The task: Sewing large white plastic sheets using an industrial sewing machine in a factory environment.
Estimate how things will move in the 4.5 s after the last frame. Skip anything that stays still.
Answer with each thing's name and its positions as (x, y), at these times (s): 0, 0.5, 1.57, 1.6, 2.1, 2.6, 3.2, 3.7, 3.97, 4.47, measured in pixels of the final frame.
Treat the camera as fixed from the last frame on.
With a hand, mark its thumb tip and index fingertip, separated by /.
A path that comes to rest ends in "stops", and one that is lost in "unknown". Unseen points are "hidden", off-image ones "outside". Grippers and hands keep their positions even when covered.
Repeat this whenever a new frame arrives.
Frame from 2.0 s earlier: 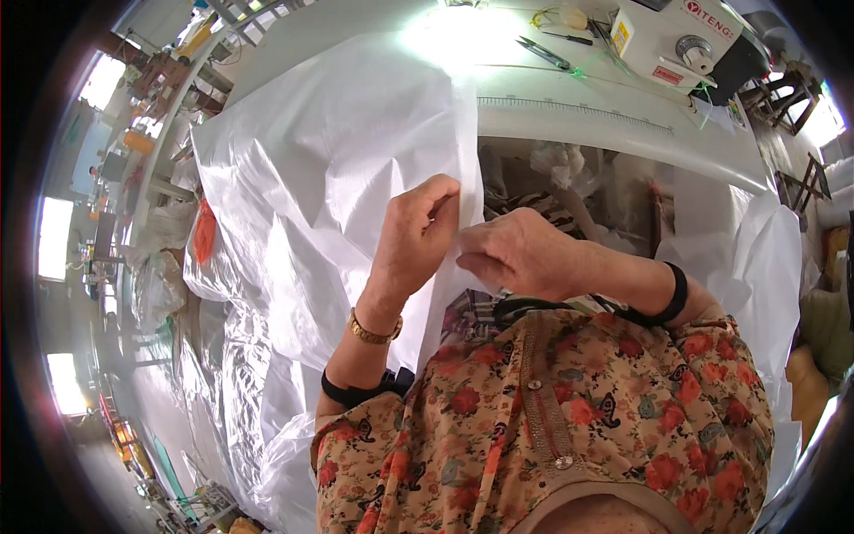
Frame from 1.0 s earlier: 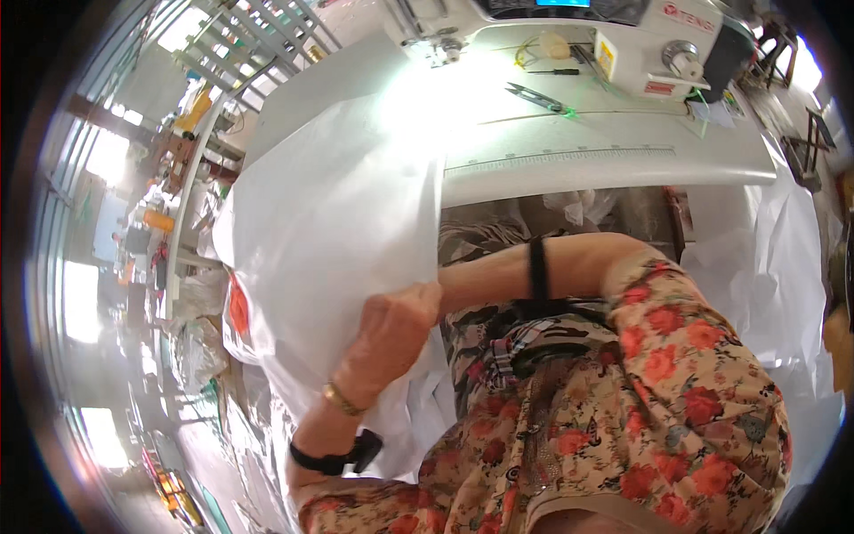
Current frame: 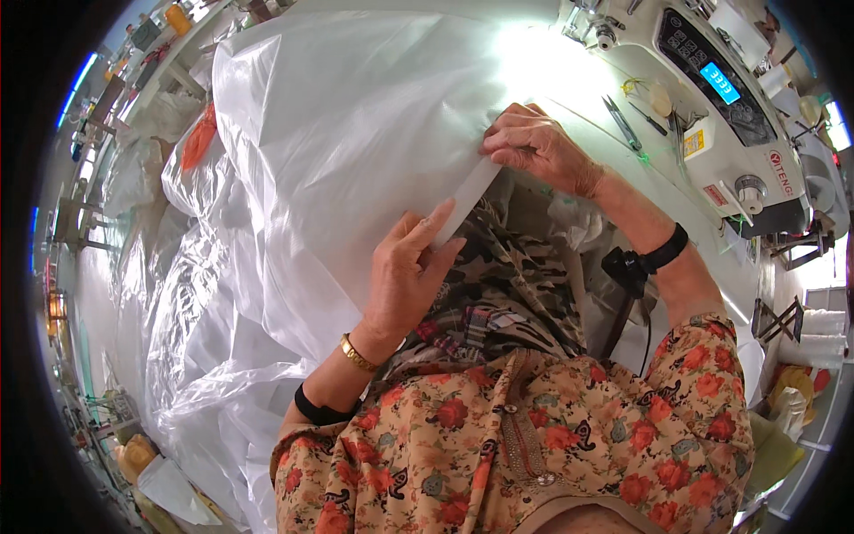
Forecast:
large white plastic sheet: (358, 167) (335, 124) (349, 106) (348, 107) (342, 106) (359, 112) (390, 113) (388, 96) (394, 77) (353, 78)
left hand: (447, 242)/(454, 207) (453, 238)/(445, 201) (450, 224)/(445, 221) (451, 223)/(445, 220) (437, 226)/(443, 212) (450, 224)/(458, 207) (469, 234)/(482, 227) (493, 191)/(486, 194) (511, 144)/(498, 144) (532, 96)/(531, 88)
right hand: (492, 167)/(488, 150) (456, 193)/(463, 192) (469, 204)/(472, 189) (468, 203)/(472, 187) (473, 185)/(484, 171) (500, 155)/(513, 134) (521, 96)/(545, 78) (532, 98)/(551, 97) (529, 100)/(547, 103) (541, 101)/(543, 93)

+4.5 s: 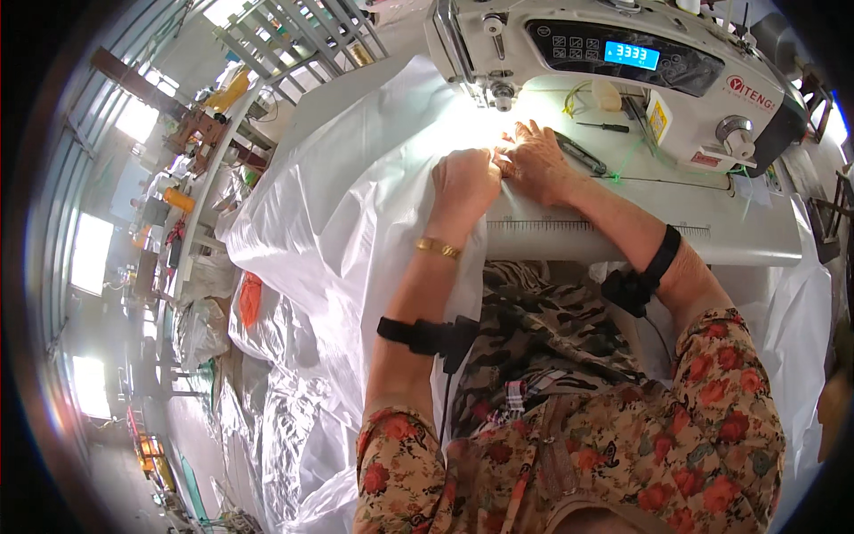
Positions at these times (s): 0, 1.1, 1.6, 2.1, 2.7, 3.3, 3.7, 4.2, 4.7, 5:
large white plastic sheet: (350, 227) (406, 251) (411, 253) (423, 267) (414, 287) (413, 288) (415, 284) (415, 287) (408, 282) (403, 293)
left hand: (493, 171)/(490, 162) (389, 227)/(397, 202) (430, 274)/(425, 255) (400, 295)/(381, 312) (474, 339)/(472, 345) (468, 344)/(454, 350) (480, 350)/(482, 352) (475, 344)/(475, 352) (457, 349)/(449, 354) (500, 351)/(497, 352)
right hand: (507, 166)/(507, 155) (511, 348)/(513, 357) (534, 295)/(547, 282) (472, 370)/(473, 374) (483, 409)/(500, 396) (485, 398)/(496, 384) (486, 430)/(499, 414) (494, 432)/(497, 416) (556, 321)/(555, 317) (523, 382)/(526, 377)

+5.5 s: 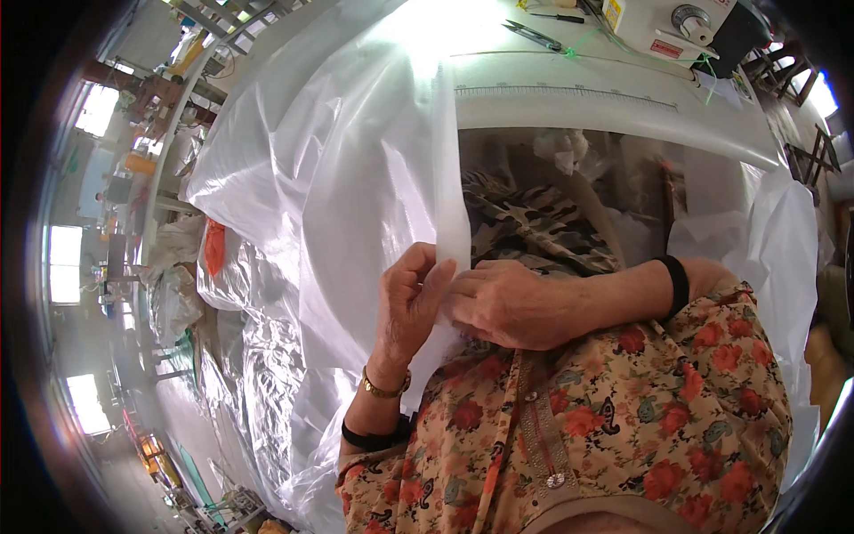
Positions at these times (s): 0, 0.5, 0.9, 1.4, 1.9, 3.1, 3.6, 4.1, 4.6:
large white plastic sheet: (340, 180) (312, 138) (331, 200) (328, 239) (331, 230) (335, 124) (303, 108) (296, 123) (324, 163)
left hand: (446, 262)/(444, 267) (348, 238)/(344, 239) (437, 277)/(433, 275) (433, 280)/(426, 251) (426, 247)/(420, 245) (446, 235)/(445, 237) (442, 116)/(433, 122) (455, 92)/(450, 76) (338, 120)/(340, 106)
right hand: (460, 324)/(465, 310) (320, 266)/(295, 254) (467, 248)/(476, 239) (440, 217)/(435, 198) (442, 180)/(439, 164) (440, 71)/(463, 50) (439, 61)/(458, 39) (453, 52)/(459, 35) (466, 107)/(473, 102)

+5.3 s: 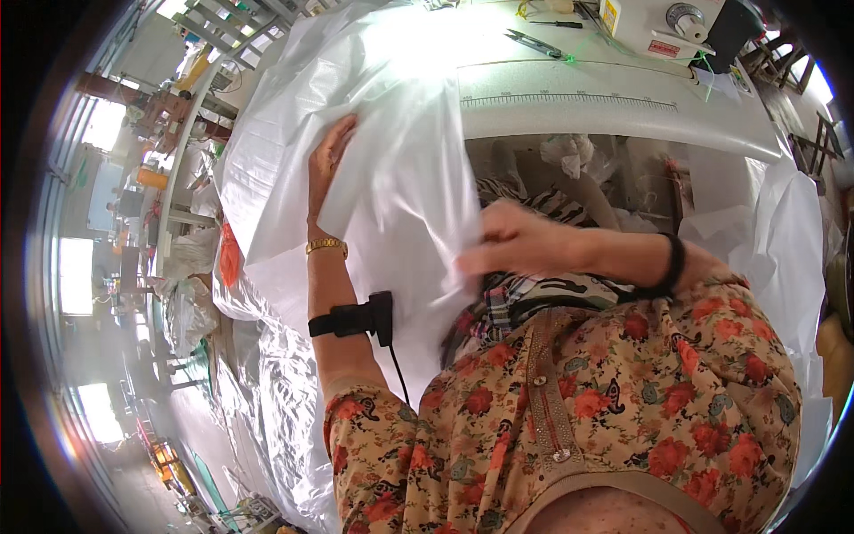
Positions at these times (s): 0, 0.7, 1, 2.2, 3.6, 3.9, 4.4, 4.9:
large white plastic sheet: (360, 174) (385, 170) (380, 158) (376, 177) (380, 185) (376, 188) (366, 192) (361, 191)
left hand: (351, 137)/(353, 117) (370, 146)/(367, 123) (443, 210)/(420, 164) (453, 220)/(445, 233) (454, 223)/(460, 228) (451, 218)/(457, 230) (460, 220)/(458, 227) (454, 224)/(461, 233)
right hand: (464, 261)/(468, 267) (472, 160)/(478, 150) (447, 179)/(449, 185) (475, 294)/(482, 283) (470, 276)/(473, 260) (503, 252)/(512, 229) (510, 245)/(521, 241) (469, 272)/(470, 259)

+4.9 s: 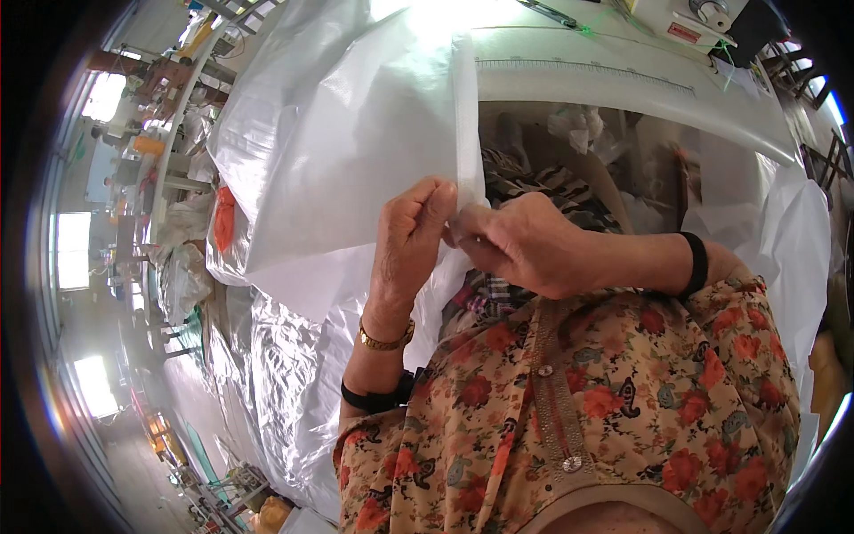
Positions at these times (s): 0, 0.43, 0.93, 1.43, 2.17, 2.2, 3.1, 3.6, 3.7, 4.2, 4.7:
large white plastic sheet: (350, 154) (334, 129) (342, 140) (349, 182) (345, 188) (345, 187) (349, 125) (337, 85) (331, 84) (315, 91) (316, 95)
left hand: (455, 195)/(462, 205) (342, 158)/(345, 167) (449, 222)/(446, 223) (458, 227)/(468, 235) (437, 235)/(434, 202) (433, 235)/(433, 204) (468, 216)/(471, 205) (448, 138)/(446, 135) (444, 119)/(440, 123) (455, 44)/(442, 51) (444, 61)/(437, 61)
right hand: (469, 250)/(471, 236) (403, 162)/(398, 147) (439, 250)/(414, 242) (477, 211)/(464, 204) (454, 173)/(452, 165) (452, 163)/(450, 156) (448, 51)/(467, 25) (452, 49)/(479, 27) (448, 48)/(474, 27) (454, 32)/(466, 28) (471, 25)/(468, 27)

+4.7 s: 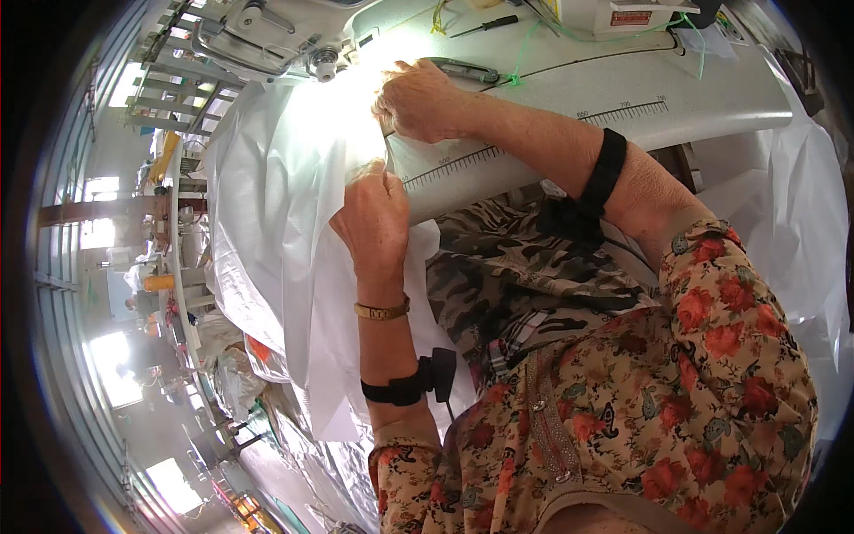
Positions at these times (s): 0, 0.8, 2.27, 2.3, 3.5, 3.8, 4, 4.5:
large white plastic sheet: (294, 240) (285, 241) (288, 236) (306, 184) (355, 294) (350, 300) (341, 290) (332, 296)
left hand: (384, 178)/(379, 174) (356, 121)/(356, 132) (388, 219)/(398, 170) (373, 243)/(394, 186) (271, 371)/(262, 371) (211, 360)/(180, 372) (426, 343)/(426, 318) (381, 357)/(360, 344)
right hand: (396, 118)/(394, 119) (375, 125)/(387, 122) (413, 109)/(409, 98) (414, 105)/(410, 92) (417, 82)/(411, 83) (423, 172)/(420, 164) (460, 279)/(470, 267) (395, 319)/(417, 317)

